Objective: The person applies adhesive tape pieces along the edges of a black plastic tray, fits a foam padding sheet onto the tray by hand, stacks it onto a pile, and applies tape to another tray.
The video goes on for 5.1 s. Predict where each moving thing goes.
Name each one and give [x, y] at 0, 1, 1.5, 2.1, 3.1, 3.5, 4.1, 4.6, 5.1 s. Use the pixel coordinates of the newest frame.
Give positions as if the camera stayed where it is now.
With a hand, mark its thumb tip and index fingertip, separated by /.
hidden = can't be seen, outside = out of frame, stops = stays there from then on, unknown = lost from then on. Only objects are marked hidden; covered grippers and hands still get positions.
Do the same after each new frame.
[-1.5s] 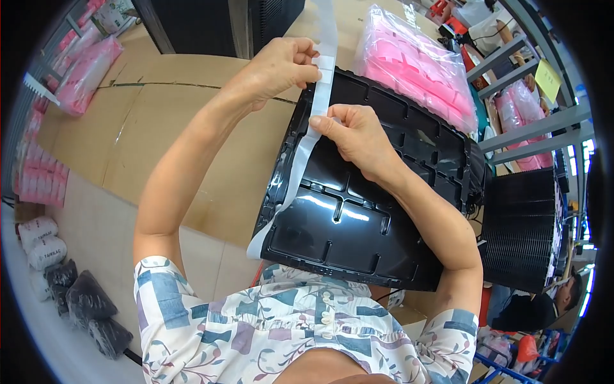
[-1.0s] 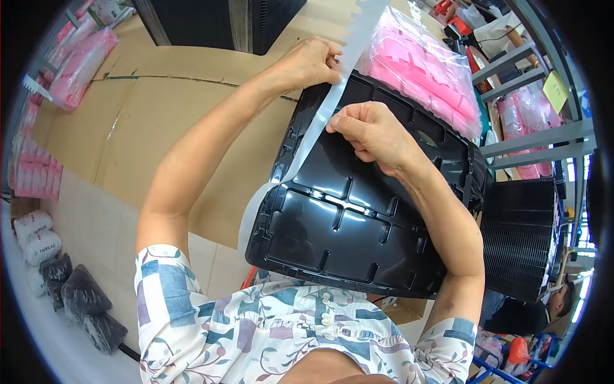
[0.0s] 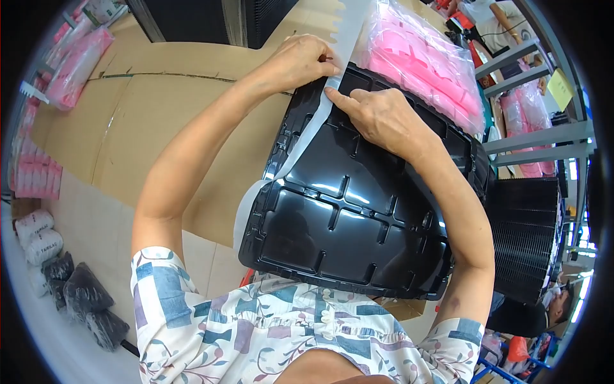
long white notched tape backing strip: [341, 60] [304, 57] [283, 28] [345, 32] [354, 54] [356, 53] [351, 55] [349, 51] [285, 73]
left hand: [333, 71]/[331, 68] [309, 71]/[306, 54] [294, 42]/[296, 41] [341, 55]/[342, 52] [341, 74]/[329, 65] [334, 76]/[326, 69] [337, 76]/[336, 56] [347, 78]/[338, 63] [295, 78]/[297, 71]
right hand: [353, 108]/[335, 91] [350, 105]/[339, 114] [369, 103]/[353, 78] [333, 92]/[321, 106] [355, 107]/[344, 87] [361, 126]/[339, 93] [344, 97]/[350, 93] [350, 65]/[361, 66] [330, 152]/[321, 131]

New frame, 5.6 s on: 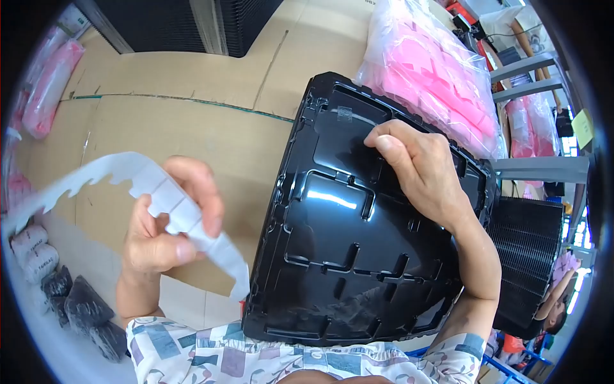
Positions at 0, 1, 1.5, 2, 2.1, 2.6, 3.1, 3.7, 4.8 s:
long white notched tape backing strip: [168, 197] outside outside [432, 342] [429, 342] [431, 349] [430, 347] [443, 355] [450, 314]
small adhesive tape piece: hidden [404, 378] [437, 356] [438, 312] [434, 307] [432, 303] [432, 304] stops
left hand: [197, 234]/[203, 188] outside/[373, 381] [387, 355]/[392, 351] [414, 333]/[416, 321] [411, 330]/[411, 319] [410, 332]/[411, 322] [412, 330]/[411, 322] [421, 333]/[426, 328] [438, 306]/[438, 309]
right hand: [380, 139]/[378, 138] [373, 378]/[377, 372] [443, 350]/[443, 348] [443, 308]/[447, 308] [438, 304]/[443, 304] [434, 298]/[440, 300] [438, 296]/[444, 301] [475, 302]/[472, 304] [437, 314]/[440, 322]

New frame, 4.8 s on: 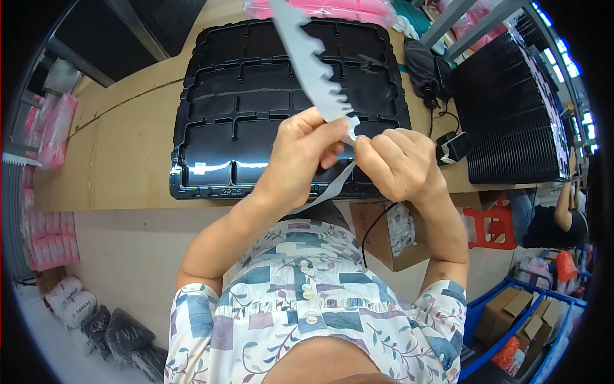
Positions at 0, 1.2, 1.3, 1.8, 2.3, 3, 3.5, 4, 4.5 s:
long white notched tape backing strip: [328, 101] [234, 109] [225, 113] [227, 114] [229, 109] [57, 114] stops
left hand: [343, 124]/[349, 130] [318, 145]/[324, 149] [318, 145]/[323, 152] [321, 148]/[326, 155] [320, 152]/[324, 155] [168, 116]/[155, 74] [272, 3]/outside outside [287, 5]/[267, 3]
right hand: [364, 146]/[369, 149] [368, 33]/[375, 32] [367, 35]/[374, 34] [364, 38]/[366, 31] [359, 32]/[365, 35] [436, 229]/[437, 234] [425, 67]/[427, 69] outside outside

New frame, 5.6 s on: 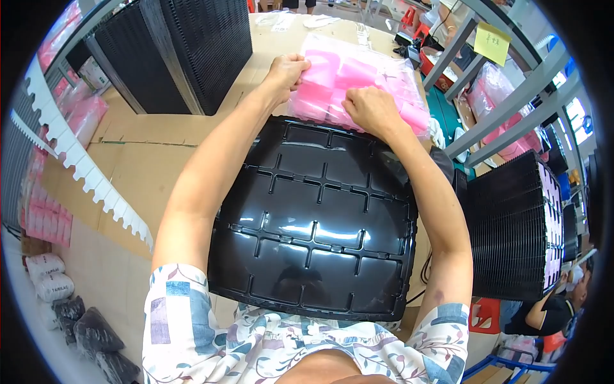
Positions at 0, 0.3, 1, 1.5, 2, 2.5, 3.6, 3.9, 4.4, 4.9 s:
pink slotted foam sheet: [350, 86] [347, 87] [354, 84] [358, 87] [360, 83] [349, 82] [341, 85] [338, 86] [344, 84] [355, 91]
left hand: [312, 63]/[311, 67] [300, 83]/[297, 82] [314, 62]/[313, 67] [310, 89]/[306, 71] [316, 91]/[312, 79] [327, 83]/[319, 87] [324, 87]/[319, 88] [303, 82]/[297, 77] [328, 85]/[328, 90] [330, 84]/[334, 80]
right hand: [345, 102]/[355, 103] [360, 100]/[371, 102] [361, 99]/[364, 97] [354, 122]/[367, 114] [351, 116]/[364, 117] [331, 102]/[350, 77] [342, 82]/[348, 85] [339, 86]/[353, 93] [335, 110]/[334, 92] [344, 127]/[336, 139]

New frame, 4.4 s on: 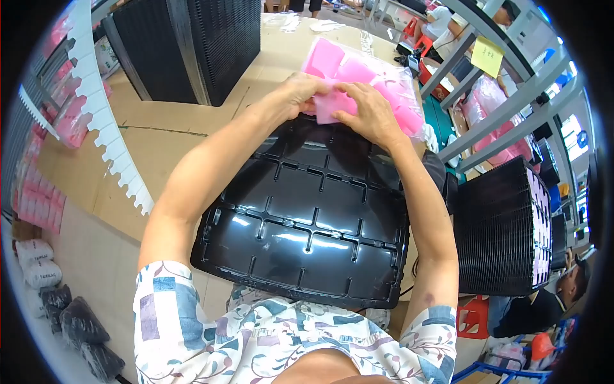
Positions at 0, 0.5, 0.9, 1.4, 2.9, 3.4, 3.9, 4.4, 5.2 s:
pink slotted foam sheet: [350, 84] [359, 92] [363, 91] [359, 102] [342, 166] [331, 187] [325, 200] [321, 211] [311, 208]
left hand: [335, 85]/[334, 89] [338, 84]/[341, 80] [329, 72]/[333, 75] [317, 94]/[324, 84] [253, 163]/[261, 142] [237, 193]/[242, 191] [232, 204]/[236, 201] [223, 227]/[227, 224] [226, 230]/[228, 224]
right hand: [340, 107]/[341, 90] [348, 122]/[340, 134] [407, 105]/[392, 108] [417, 121]/[407, 139] [411, 216]/[407, 224] [402, 234]/[403, 245] [399, 242]/[406, 250] [393, 267]/[400, 275] [389, 266]/[398, 275]

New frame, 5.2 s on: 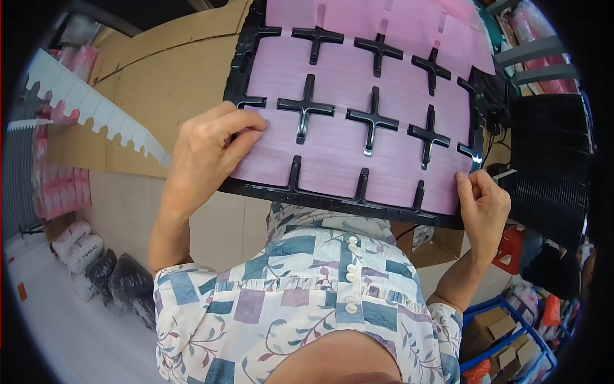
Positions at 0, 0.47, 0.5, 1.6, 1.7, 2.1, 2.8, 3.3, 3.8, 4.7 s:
pink slotted foam sheet: [369, 91] [382, 95] [382, 93] [382, 89] [382, 89] [383, 91] [376, 86] [380, 92] [375, 83] [368, 91]
pink slotted foam sheet: [389, 19] [389, 19] [389, 19] [389, 19] [389, 19] [389, 19] [389, 19] [402, 3] outside outside
left hand: [252, 134]/[255, 125] [253, 133]/[254, 122] [253, 133]/[254, 122] [252, 136]/[253, 123] [254, 134]/[254, 123] [244, 134]/[243, 120] [273, 210]/[259, 149] [388, 85]/[404, 59] [388, 70]/[404, 44] [428, 78]/[435, 48]
right hand: [462, 176]/[470, 189] [463, 176]/[469, 189] [463, 177]/[469, 189] [462, 176]/[468, 189] [462, 175]/[468, 188] [468, 181]/[479, 192] [429, 236]/[448, 200] [487, 46]/[487, 52] outside [457, 45]/[462, 43]

